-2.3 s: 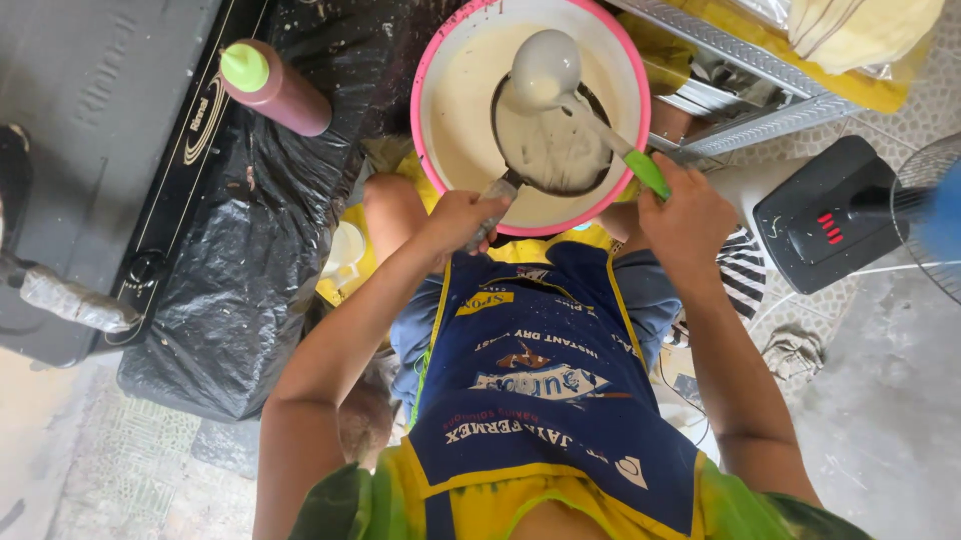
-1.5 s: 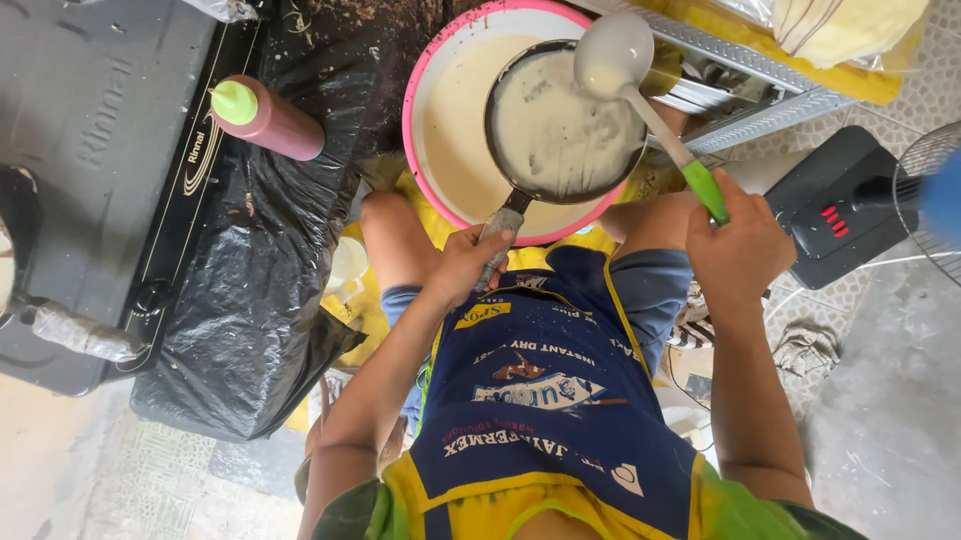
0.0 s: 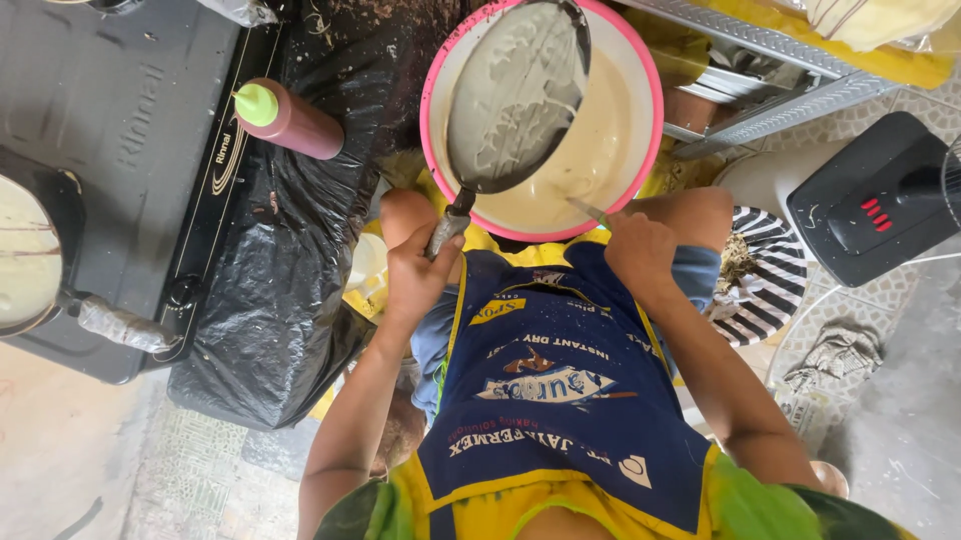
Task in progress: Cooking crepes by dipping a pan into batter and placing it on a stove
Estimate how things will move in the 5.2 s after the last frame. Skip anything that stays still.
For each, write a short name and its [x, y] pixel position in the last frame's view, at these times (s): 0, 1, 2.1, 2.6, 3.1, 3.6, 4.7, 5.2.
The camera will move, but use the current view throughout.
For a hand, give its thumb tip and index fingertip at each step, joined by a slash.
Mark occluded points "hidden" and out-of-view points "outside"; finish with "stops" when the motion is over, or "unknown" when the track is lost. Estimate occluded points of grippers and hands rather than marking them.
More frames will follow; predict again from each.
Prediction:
black crepe pan with wrapped handle: [518, 96] [488, 75] outside outside outside hidden hidden hidden
black crepe pan with wrapped handle: [233, 9] outside outside outside [604, 3] [188, 143] [530, 161] [286, 150]
ladle with green handle: [590, 212] [612, 228] stops
chocolate squeeze bottle with green cap: [288, 120] [288, 120] [288, 120] [288, 120] [288, 120] hidden [640, 166] [449, 62]
left hand: [462, 242]/[446, 229] [465, 200]/[473, 212] outside [476, 172]/[488, 178] [568, 174]/[552, 155] [356, 267]/[344, 263] [514, 272]/[511, 288] [383, 299]/[381, 315]
right hand: [617, 224]/[616, 228] outside/[175, 13] outside outside unknown

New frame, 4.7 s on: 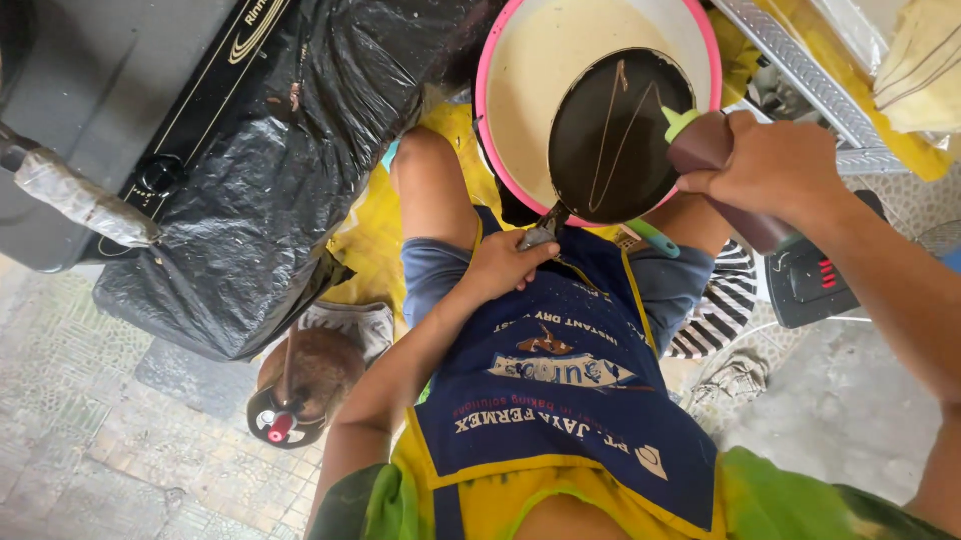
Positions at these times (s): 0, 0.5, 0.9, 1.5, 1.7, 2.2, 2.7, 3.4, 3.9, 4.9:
black crepe pan with wrapped handle: [620, 137] [371, 30] [301, 59] [577, 103] [578, 84] [598, 71] [570, 53] [611, 122] [653, 106] [609, 86]
ladle with green handle: [646, 233] [646, 233] [663, 206] [700, 151] [747, 148] [680, 122] [709, 63] [675, 110] [739, 119] [733, 131]
chocolate squeeze bottle with green cap: [727, 177] outside outside outside stops
left hand: [556, 247]/[544, 261] [427, 240]/[416, 257] [409, 268]/[399, 275] [506, 201]/[474, 199] [497, 179]/[464, 178] [538, 147]/[518, 183] [519, 176]/[527, 199] [565, 170]/[546, 193] [570, 209]/[556, 222] [541, 192]/[511, 205]
right hand: [673, 200]/[725, 164] [546, 15]/outside [421, 45]/outside [742, 173]/[739, 176] [826, 195]/[814, 171] [763, 201]/[759, 156] [777, 167]/[781, 107] [717, 195]/[732, 162] [765, 214]/[791, 179] [743, 208]/[765, 187]

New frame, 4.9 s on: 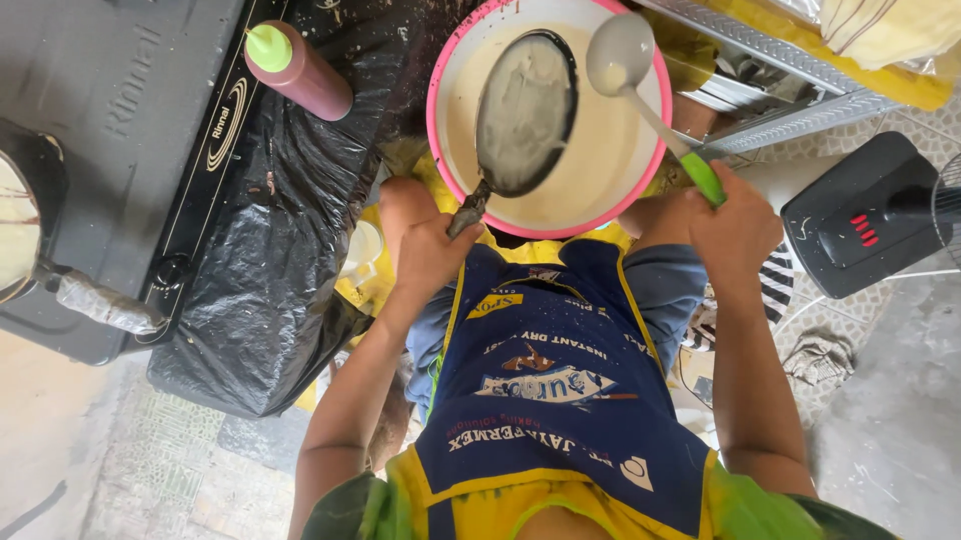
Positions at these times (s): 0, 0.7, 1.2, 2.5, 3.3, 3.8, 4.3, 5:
black crepe pan with wrapped handle: [526, 114] [536, 128] [535, 116] outside [27, 209] stops
black crepe pan with wrapped handle: [15, 225] [15, 225] [15, 225] outside outside outside [107, 276] [556, 160]
ladle with green handle: [658, 123] [593, 212] hidden [625, 227] stops
chocolate squeeze bottle with green cap: [299, 72] [299, 72] [299, 72] [299, 72] [299, 72] [299, 72] [314, 60] [641, 201]
left hand: [481, 225]/[460, 242] [461, 224]/[443, 214] [481, 233]/[477, 225] [92, 346]/[154, 294] [352, 233]/[390, 252] [584, 160]/[539, 103] [300, 353]/[302, 363] [523, 270]/[512, 289]
right hand: [690, 193]/[709, 167] [616, 232]/[617, 219] [386, 263]/[380, 254] [766, 147]/[707, 111] outside [636, 31]/[593, 67] [297, 106]/[321, 7] [579, 220]/[620, 161]

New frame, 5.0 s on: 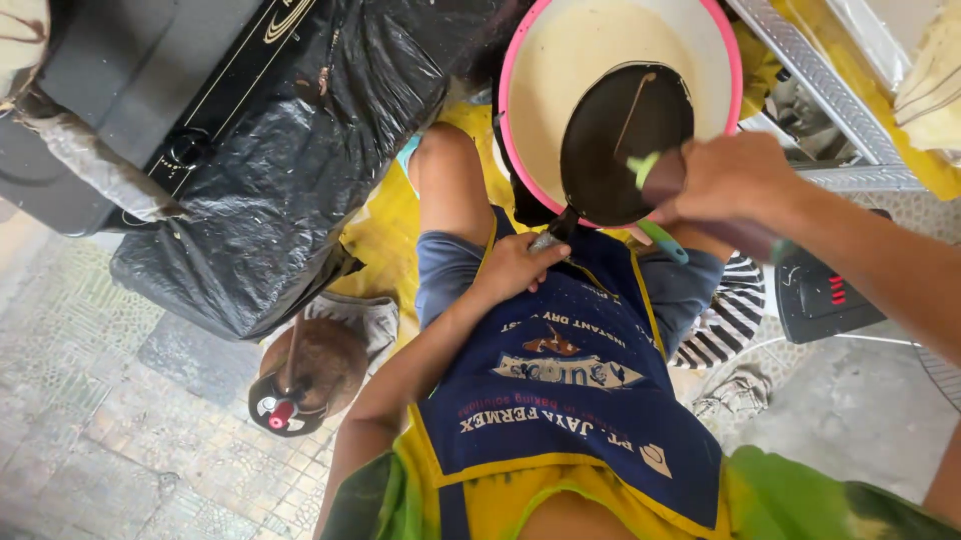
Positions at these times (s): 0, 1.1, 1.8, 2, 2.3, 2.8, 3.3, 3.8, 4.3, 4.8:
black crepe pan with wrapped handle: [626, 144] [209, 73] [605, 86] [618, 72] [615, 68] [598, 29] [630, 15] [662, 117] [711, 104] [722, 117]
ladle with green handle: [658, 237] hidden [717, 161] [766, 164] [720, 161] [735, 64] [725, 96] [708, 118] [757, 132] [759, 109]
chocolate squeeze bottle with green cap: [713, 207] outside outside stops
left hand: [567, 247]/[547, 264] [394, 279]/[393, 292] [525, 195]/[489, 203] [520, 170]/[484, 167] [539, 153]/[514, 160] [531, 130]/[525, 167] [583, 156]/[581, 181] [607, 172]/[580, 194] [607, 208]/[588, 222] [608, 209]/[592, 228]
right hand: [647, 210]/[700, 162] [393, 24]/outside [763, 187]/[760, 188] [841, 213]/[841, 175] [821, 227]/[818, 181] [811, 181]/[823, 126] [823, 223]/[820, 168] [762, 214]/[782, 179] [807, 239]/[831, 204] [793, 214]/[825, 182]

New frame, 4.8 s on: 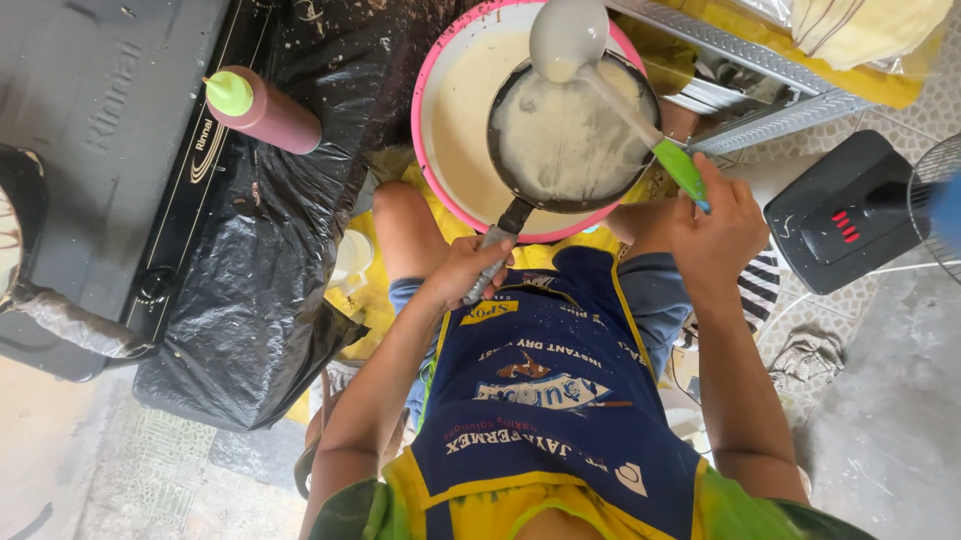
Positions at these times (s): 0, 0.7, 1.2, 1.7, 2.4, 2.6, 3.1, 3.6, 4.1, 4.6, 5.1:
black crepe pan with wrapped handle: hidden hidden hidden outside outside outside outside outside [216, 4] [206, 211] [530, 170]
black crepe pan with wrapped handle: [574, 132] [528, 133] [545, 116] [524, 128] outside outside outside outside outside hidden hidden
ladle with green handle: [623, 108] [603, 206] [583, 222] [604, 234] stops
chocolate squeeze bottle with green cap: [264, 112] [264, 112] [264, 112] [264, 112] [264, 112] [264, 112] [264, 112] [264, 112] [287, 100] [313, 85] [594, 154]
left hand: [510, 240]/[509, 259] [439, 230]/[430, 222] [455, 220]/[442, 212] [469, 212]/[450, 220] outside outside [428, 102]/[484, 124] [488, 145]/[510, 160] [442, 209]/[405, 171] [310, 337]/[318, 347] [495, 275]/[493, 290]
right hand: [689, 193]/[699, 158] [632, 236]/[629, 215] [599, 239]/[601, 221] outside outside [707, 12]/[655, 9] [927, 3]/outside outside [432, 170]/[423, 157] [291, 114]/[306, 44] [564, 197]/[598, 133]

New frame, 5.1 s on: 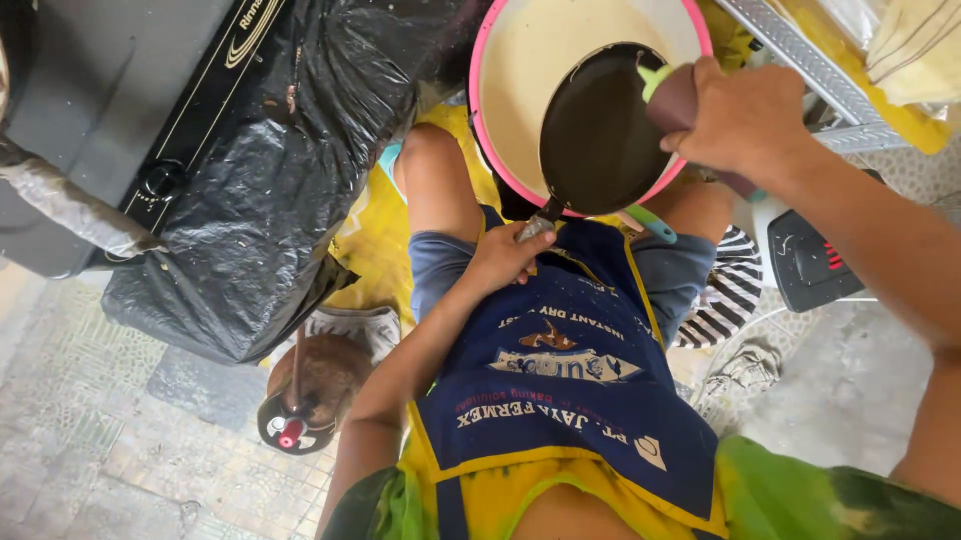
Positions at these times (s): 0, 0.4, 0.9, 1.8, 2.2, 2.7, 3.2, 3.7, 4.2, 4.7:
black crepe pan with wrapped handle: [608, 129] [633, 119] [352, 63] [557, 79] [575, 57] [579, 29] [577, 22] [630, 91] [664, 83] [611, 56]
ladle with green handle: [649, 222] [649, 222] [649, 222] [676, 157] [738, 125] [681, 71] [697, 35] [701, 78] [739, 97] [731, 118]
chocolate squeeze bottle with green cap: [698, 123] [738, 220] outside outside stops
left hand: [551, 232]/[540, 249] [564, 231]/[556, 246] [408, 251]/[405, 263] [514, 193]/[489, 209] [499, 150]/[474, 130] [531, 118]/[505, 151] [547, 164]/[551, 180] [582, 151]/[563, 173] [589, 188]/[568, 204] [537, 162]/[507, 160]
right hand: [654, 163]/[702, 104] [688, 214]/[730, 183] outside [705, 170]/[705, 180] [827, 176]/[822, 156] [762, 165]/[766, 115] [780, 153]/[787, 96] [742, 180]/[760, 141] [772, 200]/[796, 163] [765, 201]/[768, 172]

